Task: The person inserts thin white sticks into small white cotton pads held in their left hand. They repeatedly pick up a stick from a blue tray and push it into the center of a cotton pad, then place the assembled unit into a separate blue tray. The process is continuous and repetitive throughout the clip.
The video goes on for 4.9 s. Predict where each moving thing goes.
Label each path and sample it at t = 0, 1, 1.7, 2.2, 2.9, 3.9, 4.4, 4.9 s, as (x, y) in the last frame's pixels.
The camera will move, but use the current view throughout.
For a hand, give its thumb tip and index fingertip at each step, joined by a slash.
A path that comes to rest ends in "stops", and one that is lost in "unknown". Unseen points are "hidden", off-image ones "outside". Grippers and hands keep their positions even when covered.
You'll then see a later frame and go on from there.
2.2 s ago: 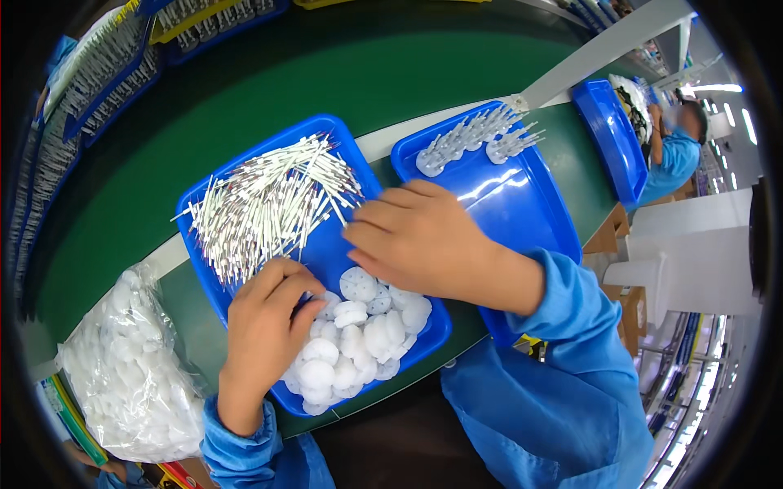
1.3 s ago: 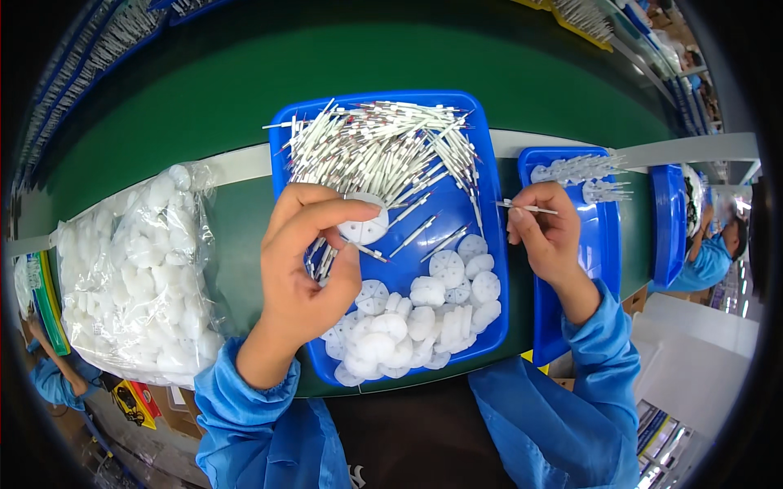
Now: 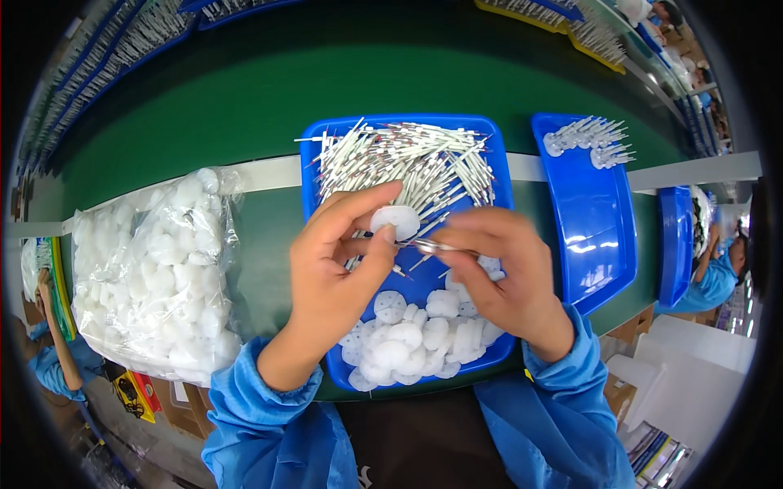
white round perforated pad: (395, 222) (381, 218) (394, 231) (403, 230) (414, 244) (379, 234) (376, 224) (403, 239)
thin white stick: (438, 246) (417, 228) (420, 225) (441, 235) hidden (405, 274) (409, 269) hidden
thin white stick: hidden hidden hidden hidden hidden (492, 222) (429, 246) (419, 237)
left hand: (390, 234)/(395, 188) (375, 230)/(382, 193) (387, 248)/(397, 206) (408, 256)/(397, 204) (407, 265)/(409, 227) (384, 243)/(389, 198) (381, 238)/(378, 202) (384, 246)/(402, 215)
right hand: (452, 255)/(449, 232) (423, 248)/(425, 229) (421, 239)/(432, 226) (424, 247)/(432, 223) (427, 254)/(431, 230) (465, 234)/(469, 220) (428, 254)/(425, 235) (418, 251)/(425, 241)

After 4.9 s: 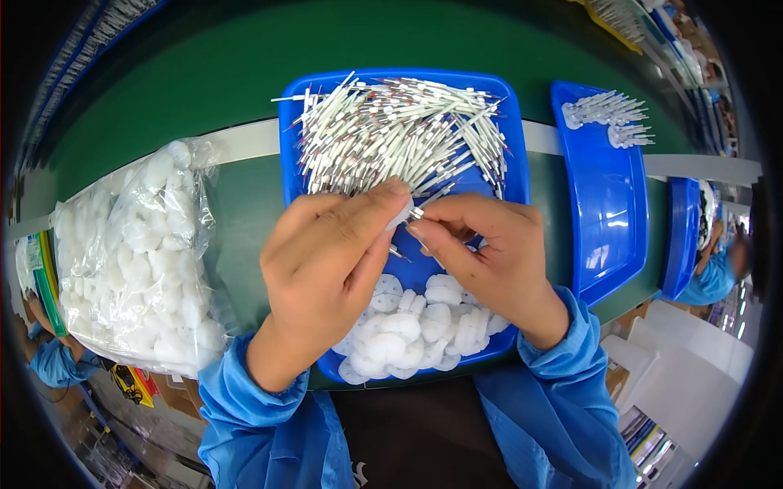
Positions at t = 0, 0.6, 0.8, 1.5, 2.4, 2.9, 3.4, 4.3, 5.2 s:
white round perforated pad: (399, 216) (399, 215) (402, 221) (417, 233) (379, 206) (384, 205) (391, 220) (406, 230) (319, 192)
thin white stick: hidden hidden hidden hidden (391, 262) (401, 253) (412, 263) hidden (312, 265)
thin white stick: (418, 214) (435, 217) hidden hidden (408, 255) (417, 241) hidden hidden (332, 250)
thin white stick: hidden hidden hidden hidden (447, 216) (420, 209) (414, 210) hidden (340, 241)
left hand: (377, 224)/(398, 189) (406, 248)/(395, 182) (399, 249)/(398, 192) (405, 252)/(417, 212) (369, 219)/(374, 165) (370, 219)/(383, 177) (375, 234)/(393, 191) (399, 258)/(406, 200) (302, 190)/(311, 149)
right hand: (416, 230)/(425, 218) (421, 225)/(428, 198) (430, 232)/(430, 190) (429, 249)/(426, 199) (437, 232)/(456, 203) (419, 229)/(426, 211) (416, 222)/(427, 211) (430, 232)/(425, 193) (393, 230)/(389, 220)

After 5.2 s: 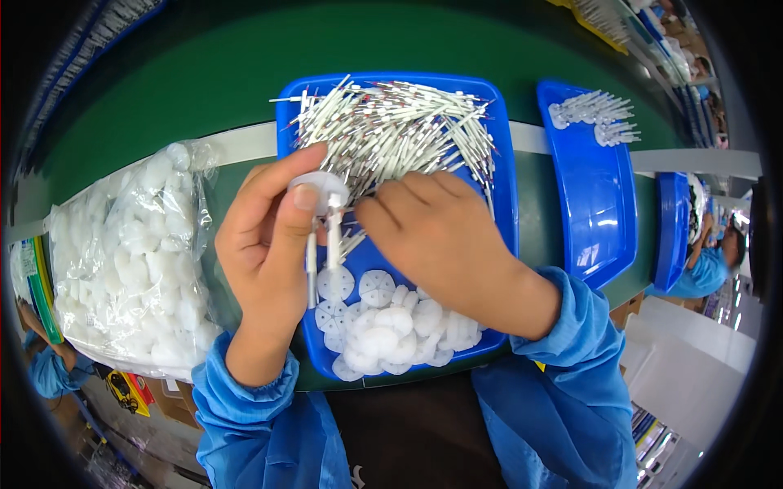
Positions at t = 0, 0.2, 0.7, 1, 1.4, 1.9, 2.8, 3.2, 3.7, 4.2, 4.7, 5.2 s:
white round perforated pad: (318, 192) (339, 187) (365, 200) (365, 193) (387, 207) (385, 214) (406, 237) (405, 252) (322, 215) (354, 197) (377, 207) (376, 205)
thin white stick: (312, 263) (353, 251) (382, 262) (383, 247) hidden hidden hidden hidden hidden hidden hidden hidden
thin white stick: (332, 248) (366, 243) (393, 252) (389, 238) hidden hidden hidden hidden hidden hidden hidden hidden
thin white stick: (339, 238) (384, 234) (411, 242) (407, 220) hidden hidden hidden hidden hidden hidden hidden hidden
thin white stick: hidden (425, 206) (419, 217) (412, 206) (406, 206) (417, 210) hidden hidden hidden hidden hidden hidden
thin white stick: hidden hidden hidden hidden hidden hidden hidden hidden hidden (497, 195) (410, 215) (417, 220)
left hand: (302, 189)/(310, 150) (332, 199)/(337, 151) (353, 218)/(362, 176) (350, 215)/(361, 171) (366, 227)/(382, 186) (395, 242)/(385, 184) (399, 256)/(406, 208) (403, 267)/(416, 217) (295, 217)/(311, 189) (333, 226)/(350, 164) (361, 229)/(368, 177) (364, 230)/(372, 190)
right hand: (389, 229)/(384, 220) (433, 216)/(429, 197) (417, 226)/(416, 207) (413, 228)/(416, 202) (405, 222)/(416, 208) (411, 224)/(416, 203) (419, 248)/(422, 200) (413, 241)/(422, 224) (414, 233)/(414, 222) (447, 204)/(464, 196) (423, 227)/(428, 208) (418, 236)/(424, 216)

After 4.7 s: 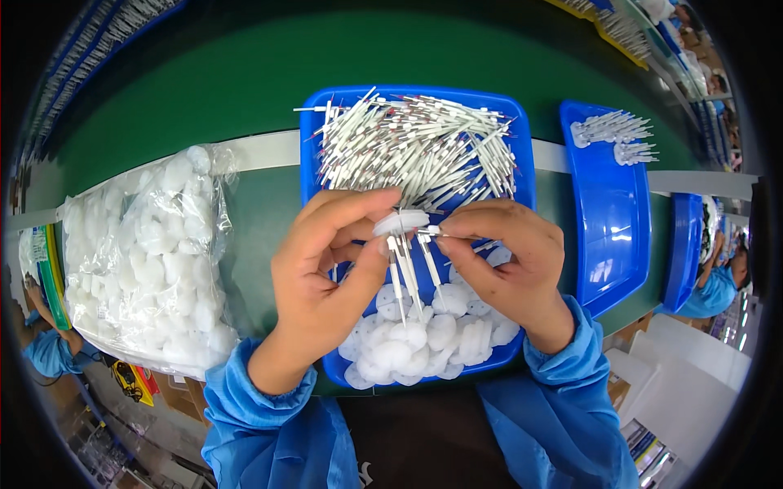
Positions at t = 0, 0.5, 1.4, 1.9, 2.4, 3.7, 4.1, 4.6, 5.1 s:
white round perforated pad: (400, 222) (401, 219) (410, 235) (415, 243) (426, 252) (430, 246) (628, 169) (613, 152) (615, 151)
left hand: (383, 243)/(393, 193) (385, 244)/(396, 205) (399, 253)/(407, 217) (411, 266)/(408, 214) (419, 275)/(433, 222) (398, 261)/(411, 239) (376, 282)/(391, 260) (373, 276)/(388, 260) (377, 274)/(391, 262)
right hand: (443, 243)/(450, 225) (438, 251)/(445, 233) (432, 242)/(441, 223) (435, 255)/(435, 214) (442, 251)/(446, 224) (446, 260)/(447, 250) (616, 176)/(616, 173) (597, 176)/(601, 161) (581, 170)/(583, 149)

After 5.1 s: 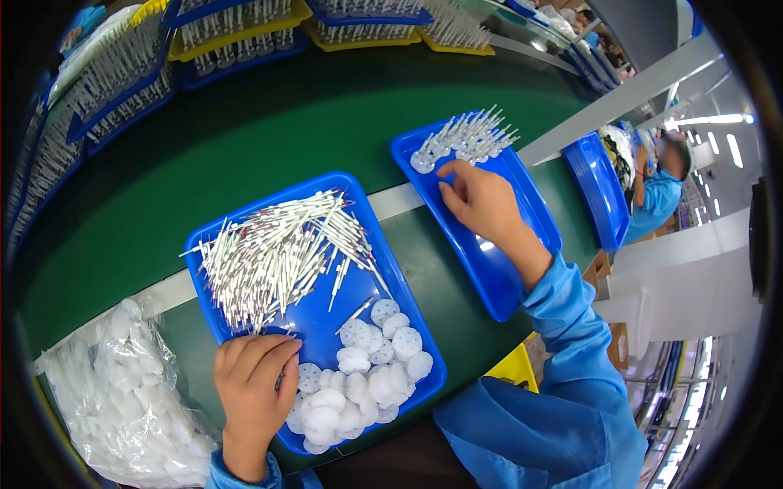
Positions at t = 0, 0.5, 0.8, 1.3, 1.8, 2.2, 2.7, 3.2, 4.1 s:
white round perforated pad: (308, 378) (308, 378) (308, 378) (312, 382) (270, 301) (272, 313) (256, 305) (273, 312) (281, 316)
thin white stick: (357, 313) (357, 313) (357, 313) (342, 313) (323, 307) (303, 313) (303, 306) (295, 308) hidden
left hand: (291, 359)/(294, 346) (292, 357)/(296, 345) (293, 359)/(294, 344) (307, 393)/(303, 369) (277, 313)/(260, 279) (280, 323)/(261, 282) (261, 318)/(249, 285) (273, 325)/(268, 289) (300, 336)/(268, 294)
right hand: (444, 189)/(439, 169) (441, 187)/(424, 162) (395, 280)/(385, 275) (373, 303)/(352, 298) (351, 304)/(335, 299) (314, 321)/(308, 310) (313, 320)/(297, 302) (303, 324)/(303, 313) (305, 316)/(293, 290)

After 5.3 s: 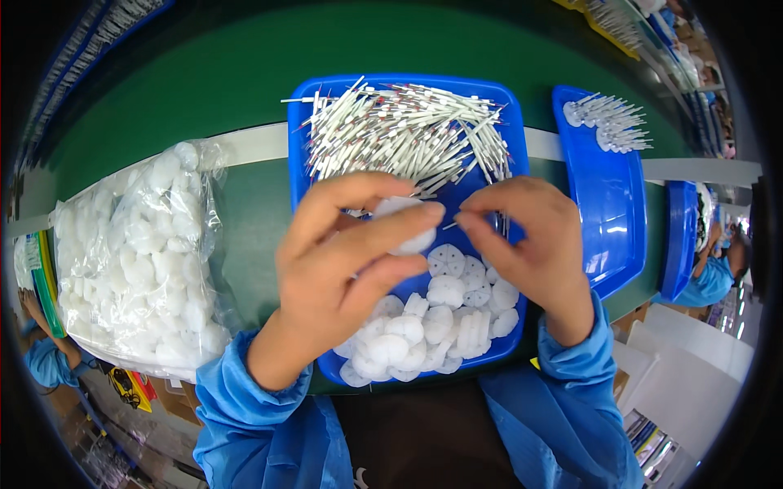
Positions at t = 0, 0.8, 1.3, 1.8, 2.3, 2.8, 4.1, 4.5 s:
white round perforated pad: (405, 225) (377, 192) (400, 210) (397, 218) (408, 223) (412, 218) (374, 195) (372, 201)
thin white stick: hidden (420, 233) (423, 238) hidden hidden hidden (398, 252) (396, 246)
thin white stick: (455, 222) (424, 207) (421, 207) (418, 204) hidden hidden (417, 240) (412, 229)
left hand: (421, 256)/(424, 208) (383, 208)/(383, 161) (382, 215)/(404, 179) (397, 236)/(399, 187) (408, 245)/(416, 193) (406, 244)/(419, 194) (370, 213)/(379, 171) (367, 213)/(384, 172)
right hand: (471, 222)/(469, 211) (435, 224)/(433, 201) (419, 223)/(431, 208) (419, 217)/(429, 203) (431, 229)/(432, 191) (431, 231)/(438, 206) (435, 229)/(426, 209) (426, 228)/(422, 211)

